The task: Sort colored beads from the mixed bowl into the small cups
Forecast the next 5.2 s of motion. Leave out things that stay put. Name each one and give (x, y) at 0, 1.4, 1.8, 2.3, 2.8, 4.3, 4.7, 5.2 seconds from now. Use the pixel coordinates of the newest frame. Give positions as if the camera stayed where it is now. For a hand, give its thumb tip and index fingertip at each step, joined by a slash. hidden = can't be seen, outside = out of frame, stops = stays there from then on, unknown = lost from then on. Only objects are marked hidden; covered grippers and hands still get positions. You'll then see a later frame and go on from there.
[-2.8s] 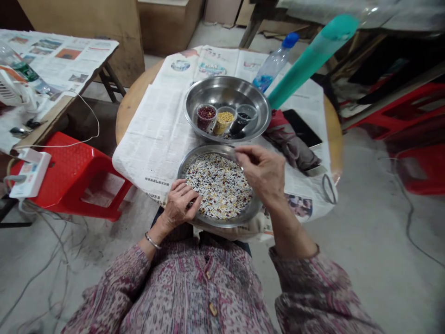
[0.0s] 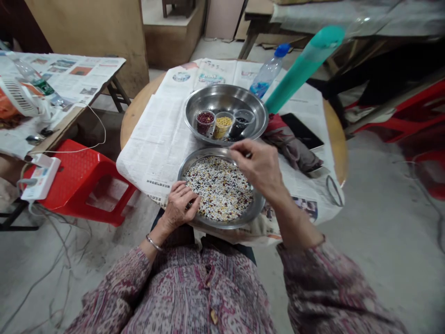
right hand: (228, 150)/(225, 152) (210, 188)/(205, 190) (224, 146)/(218, 147) (202, 169)/(196, 164) (223, 195)/(219, 200) (230, 172)/(223, 169) (231, 171)/(225, 171) (228, 173)/(221, 173)

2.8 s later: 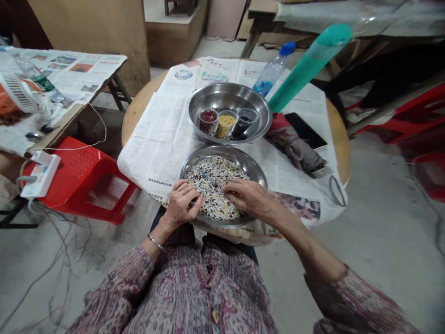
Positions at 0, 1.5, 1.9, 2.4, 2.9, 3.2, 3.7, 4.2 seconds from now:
right hand: (225, 194)/(222, 199) (233, 170)/(226, 168) (234, 170)/(227, 170) (231, 172)/(223, 172) (236, 176)/(230, 176) (229, 181)/(223, 179) (230, 181)/(225, 183) (238, 182)/(234, 184)

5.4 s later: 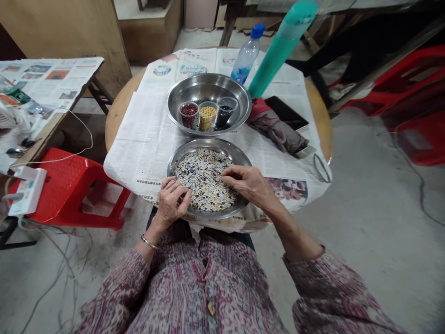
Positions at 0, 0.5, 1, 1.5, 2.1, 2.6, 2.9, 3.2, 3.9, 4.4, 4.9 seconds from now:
small yellow bead: (220, 177) (223, 162) (212, 101) hidden hidden hidden hidden hidden hidden hidden hidden
left hand: (190, 190)/(188, 198) (190, 191)/(188, 198) (189, 191)/(188, 198) (188, 190)/(188, 197) (211, 206)/(219, 206) (217, 188)/(223, 178) (224, 195)/(227, 195) (201, 164)/(207, 167) (202, 176)/(204, 177) (206, 186)/(214, 176) (195, 196)/(197, 199)
right hand: (222, 178)/(220, 180) (224, 164)/(221, 164) (214, 106)/(208, 104) (231, 183)/(223, 181) (229, 193)/(224, 192) (242, 194)/(235, 184) (245, 194)/(237, 184) (243, 195)/(236, 184) (242, 194)/(238, 184) (241, 194)/(236, 185) (240, 195)/(234, 186)

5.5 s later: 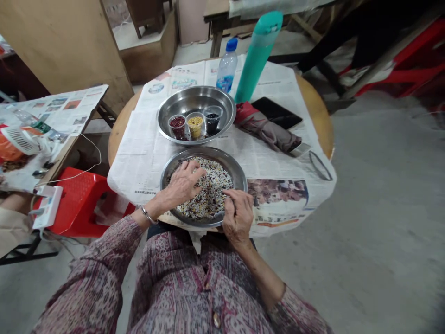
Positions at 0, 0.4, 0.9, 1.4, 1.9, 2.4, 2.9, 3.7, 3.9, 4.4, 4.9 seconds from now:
left hand: (199, 186)/(206, 176) (203, 184)/(210, 184) (198, 195)/(208, 182) (202, 186)/(207, 188) (201, 207)/(214, 204) (216, 191)/(218, 187) (200, 173)/(200, 163) (188, 179)/(197, 177) (193, 181)/(205, 177) (190, 181)/(203, 179) (190, 180)/(195, 177)

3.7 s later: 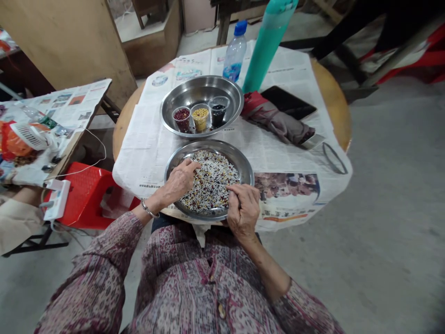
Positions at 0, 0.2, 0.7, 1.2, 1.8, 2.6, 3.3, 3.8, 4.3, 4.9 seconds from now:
left hand: (192, 173)/(201, 170) (197, 174)/(209, 171) (194, 174)/(207, 173) (194, 174)/(199, 171) (199, 180)/(203, 181) (195, 179)/(201, 183) (196, 181)/(199, 182) (194, 180)/(198, 182) (191, 162)/(193, 161) (190, 143)/(192, 143)

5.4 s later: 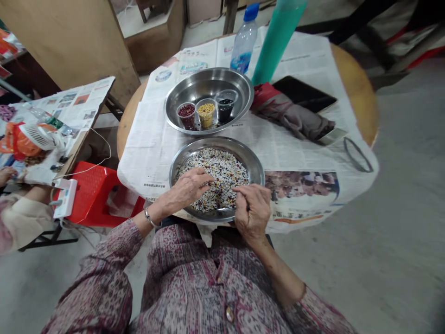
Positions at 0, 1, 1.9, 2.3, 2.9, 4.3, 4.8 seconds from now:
small yellow bead: hidden hidden hidden (209, 183) (202, 113) hidden hidden
left hand: (210, 186)/(215, 184) (209, 186)/(213, 186) (210, 184)/(210, 188) (208, 184)/(208, 189) (201, 116)/(205, 118) (200, 87)/(203, 84) (203, 138)/(205, 138)

